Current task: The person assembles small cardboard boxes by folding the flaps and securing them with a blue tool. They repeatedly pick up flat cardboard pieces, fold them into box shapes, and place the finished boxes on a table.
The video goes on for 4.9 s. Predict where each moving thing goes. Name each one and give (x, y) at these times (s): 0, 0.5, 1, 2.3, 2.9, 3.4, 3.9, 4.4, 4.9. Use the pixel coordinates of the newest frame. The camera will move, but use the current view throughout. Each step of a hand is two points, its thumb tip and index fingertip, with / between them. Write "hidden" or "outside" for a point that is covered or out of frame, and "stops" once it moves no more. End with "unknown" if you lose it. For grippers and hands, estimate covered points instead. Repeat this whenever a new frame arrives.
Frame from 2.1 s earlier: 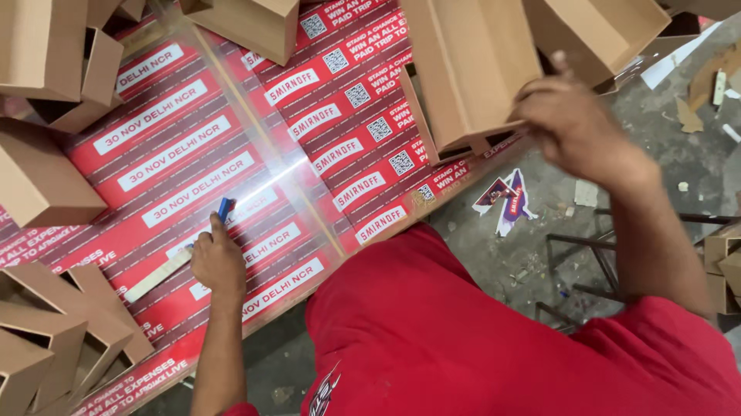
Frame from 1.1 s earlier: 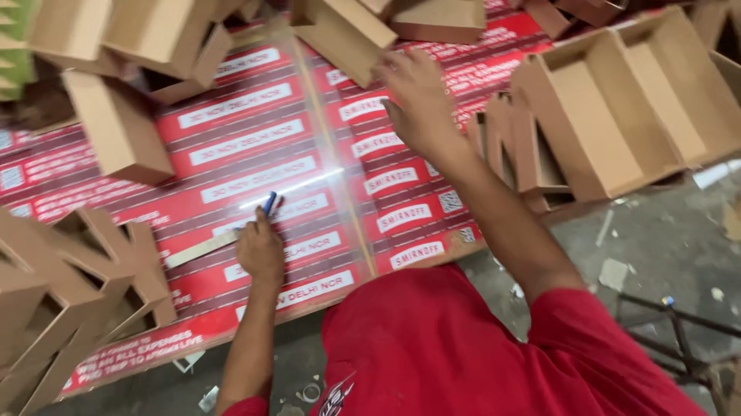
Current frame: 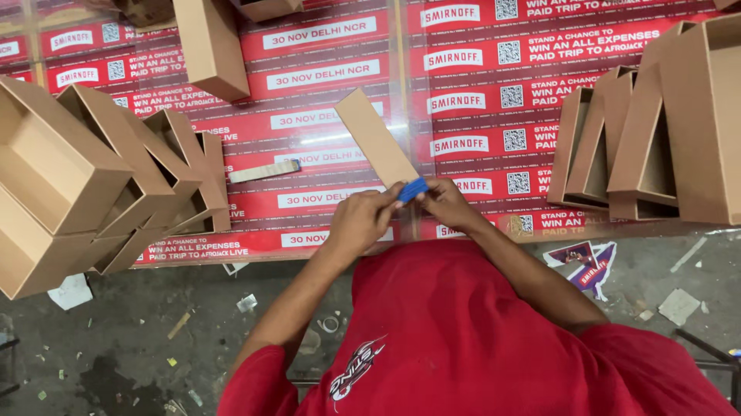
blue hand tool: (412, 191) (315, 77) (398, 176) (335, 97) (371, 177) (350, 121) (312, 113) (323, 129) (326, 131)
brown cardboard box: (376, 139) (378, 146) (372, 146) (372, 146) (367, 144) (371, 153) (374, 156) outside outside
left hand: (387, 206)/(400, 182) (310, 92)/(307, 75) (375, 187)/(385, 171) (319, 114)/(323, 102) (351, 190)/(359, 170) (335, 138)/(337, 126) (303, 126)/(306, 117) (318, 142)/(312, 129) (320, 144)/(313, 129)
right hand: (416, 197)/(406, 198) (410, 199)/(402, 190) (397, 184)/(386, 165) (398, 193)/(391, 178) (377, 192)/(371, 178) (385, 205)/(376, 186) (400, 219)/(396, 202) outside outside

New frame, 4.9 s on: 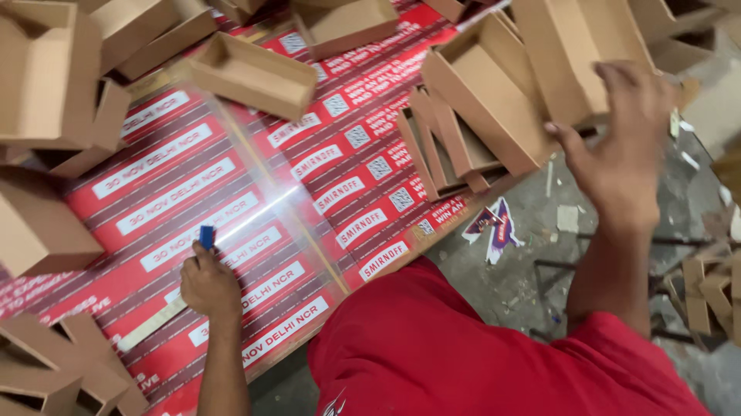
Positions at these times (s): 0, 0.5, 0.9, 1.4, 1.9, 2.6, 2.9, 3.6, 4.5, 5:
blue hand tool: (207, 237) (207, 233) (210, 234) (222, 215) (246, 239) (237, 246) (310, 258) (255, 252) (206, 229) (237, 242)
brown cardboard box: (579, 52) (561, 49) stops
brown cardboard box: (252, 75) (254, 71) (258, 212) (262, 243) (269, 240) (265, 263) (252, 255) (294, 227) (282, 258) (461, 115)
left hand: (208, 252)/(192, 242) (211, 245)/(199, 248) (222, 255)/(213, 245) (216, 238)/(216, 240) (238, 261)/(233, 236) (232, 272)/(223, 250) (301, 286)/(298, 259) (244, 268)/(237, 244) (201, 249)/(199, 231) (235, 263)/(225, 243)
right hand: (555, 132)/(601, 81) (291, 118)/(287, 113) (320, 249)/(302, 235) (319, 259)/(306, 254) (308, 250)/(296, 238) (325, 279)/(310, 269) (318, 269)/(305, 264) (312, 263)/(294, 237) (308, 288)/(295, 277) (505, 186)/(496, 183)

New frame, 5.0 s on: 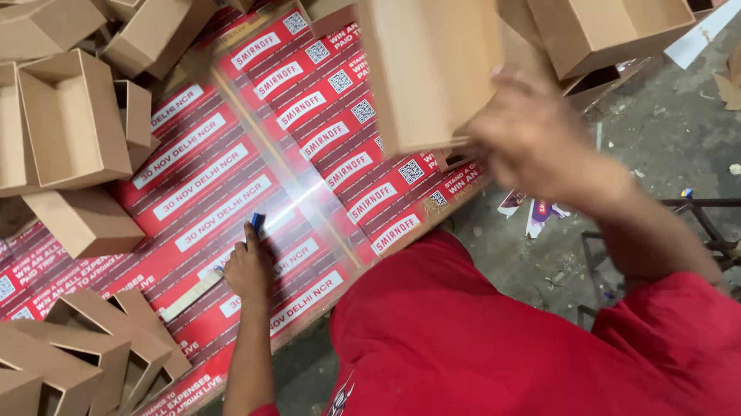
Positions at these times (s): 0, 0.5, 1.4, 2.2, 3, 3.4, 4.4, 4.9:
blue hand tool: (256, 223) (256, 222) hidden (274, 249) (214, 219) (246, 220) (196, 215) (196, 203)
brown cardboard box: (434, 69) (502, 22) hidden (441, 47) stops
brown cardboard box: (83, 222) (83, 222) (83, 222) (274, 213) (229, 228) (256, 234) (267, 229) (260, 236)
left hand: (255, 242)/(244, 224) (252, 238)/(243, 224) (265, 235)/(238, 223) (284, 274)/(279, 260) (212, 242)/(220, 237) (238, 242)/(242, 242) (197, 228)/(187, 207) (191, 221)/(191, 205)
right hand: (491, 143)/(480, 140) (531, 67)/(526, 49) (107, 248)/(80, 246) (295, 210)/(292, 199) (298, 247)/(288, 236) (313, 256)/(303, 248) (305, 256)/(293, 242) (302, 262)/(295, 243)

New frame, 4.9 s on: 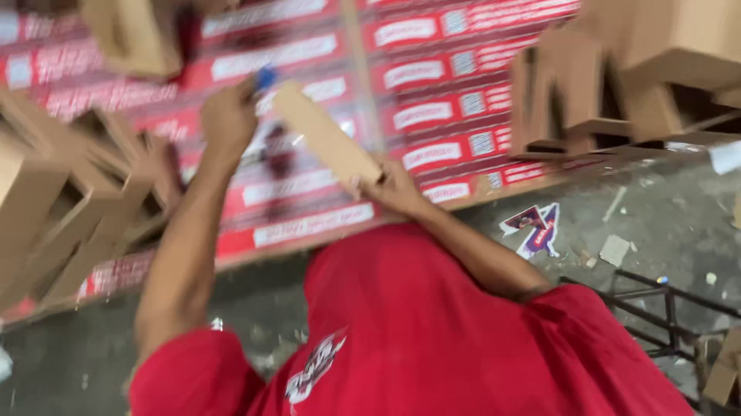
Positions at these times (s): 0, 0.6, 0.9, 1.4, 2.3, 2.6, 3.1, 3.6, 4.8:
blue hand tool: (265, 79) (284, 112) (286, 115) (286, 109) (300, 144) (331, 160) (283, 89) (297, 105) (328, 161)
brown cardboard box: (326, 139) outside outside outside hidden hidden hidden hidden hidden
brown cardboard box: outside outside outside outside (330, 133) (318, 137) (319, 143) (330, 151) (314, 166)
left hand: (253, 95)/(258, 78) (274, 132)/(271, 114) (273, 135)/(273, 114) (281, 129)/(273, 111) (289, 168)/(291, 140) (310, 175)/(315, 171) (269, 104)/(270, 81) (284, 124)/(284, 104) (309, 183)/(309, 153)
right hand: (354, 183)/(350, 162) outside outside (284, 75)/(259, 22) (361, 193)/(355, 188) (344, 193)/(338, 187) (352, 182)/(340, 166) (355, 182)/(342, 167) (337, 190)/(331, 183)

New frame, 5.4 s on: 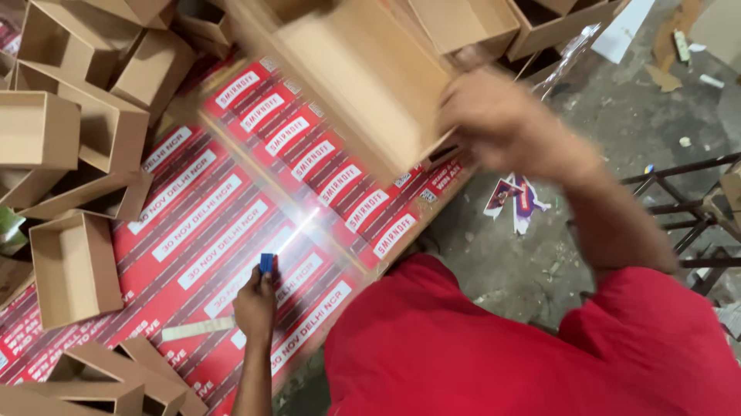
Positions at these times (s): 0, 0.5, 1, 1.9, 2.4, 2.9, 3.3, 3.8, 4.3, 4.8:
blue hand tool: (267, 263) (268, 262) (266, 262) (268, 256) (265, 254) (244, 268) (325, 252) (192, 213) (295, 238) (246, 230)
brown cardboard box: (359, 87) outside outside (445, 22) stops
brown cardboard box: (150, 72) (150, 72) (150, 72) (150, 72) (91, 28) (280, 241) (278, 236) (278, 223) (284, 241) (293, 248)
left hand: (265, 276)/(257, 267) (266, 272)/(258, 264) (266, 272)/(258, 264) (270, 269)/(258, 262) (268, 268)/(258, 261) (254, 278)/(251, 264) (317, 273)/(310, 249) (196, 227)/(195, 223) (283, 263)/(276, 241) (232, 244)/(228, 233)
right hand: (467, 134)/(449, 131) outside outside (189, 104)/(142, 83) (87, 34)/(64, 2) (322, 227)/(330, 220) (341, 250)/(329, 241) (327, 239)/(317, 229) (323, 254)/(316, 250) (328, 261)/(314, 255)

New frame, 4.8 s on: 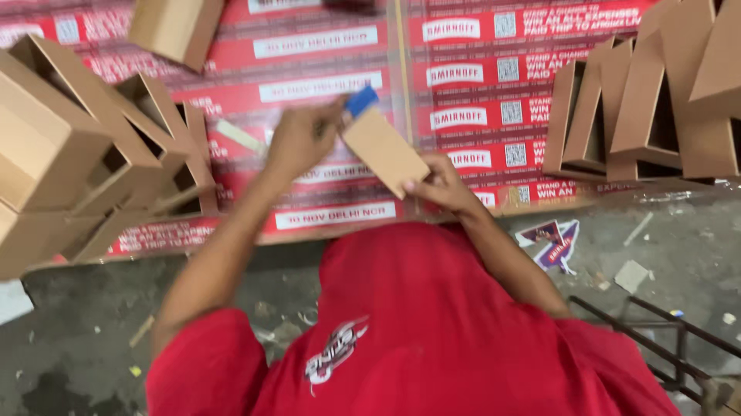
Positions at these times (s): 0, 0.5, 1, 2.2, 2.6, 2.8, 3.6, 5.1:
blue hand tool: (361, 101) (410, 178) (328, 46) (355, 63) (393, 132) (403, 152) (383, 141) (346, 167)
brown cardboard box: (386, 150) (374, 131) (376, 132) (389, 147) (667, 102) outside outside hidden
brown cardboard box: hidden hidden hidden (311, 86) (311, 86) (311, 86) (311, 86) (354, 151)
left hand: (342, 103)/(344, 90) (393, 189)/(403, 168) (326, 58)/(327, 59) (341, 79)/(343, 70) (382, 139)/(382, 128) (391, 158)/(392, 145) (375, 156)/(373, 144) (339, 185)/(338, 165)
right hand: (404, 185)/(395, 170) (407, 200)/(402, 187) (402, 183)/(396, 163) (411, 195)/(410, 189) (638, 252)/(678, 241) outside (610, 128)/(647, 89) (380, 145)/(378, 112)

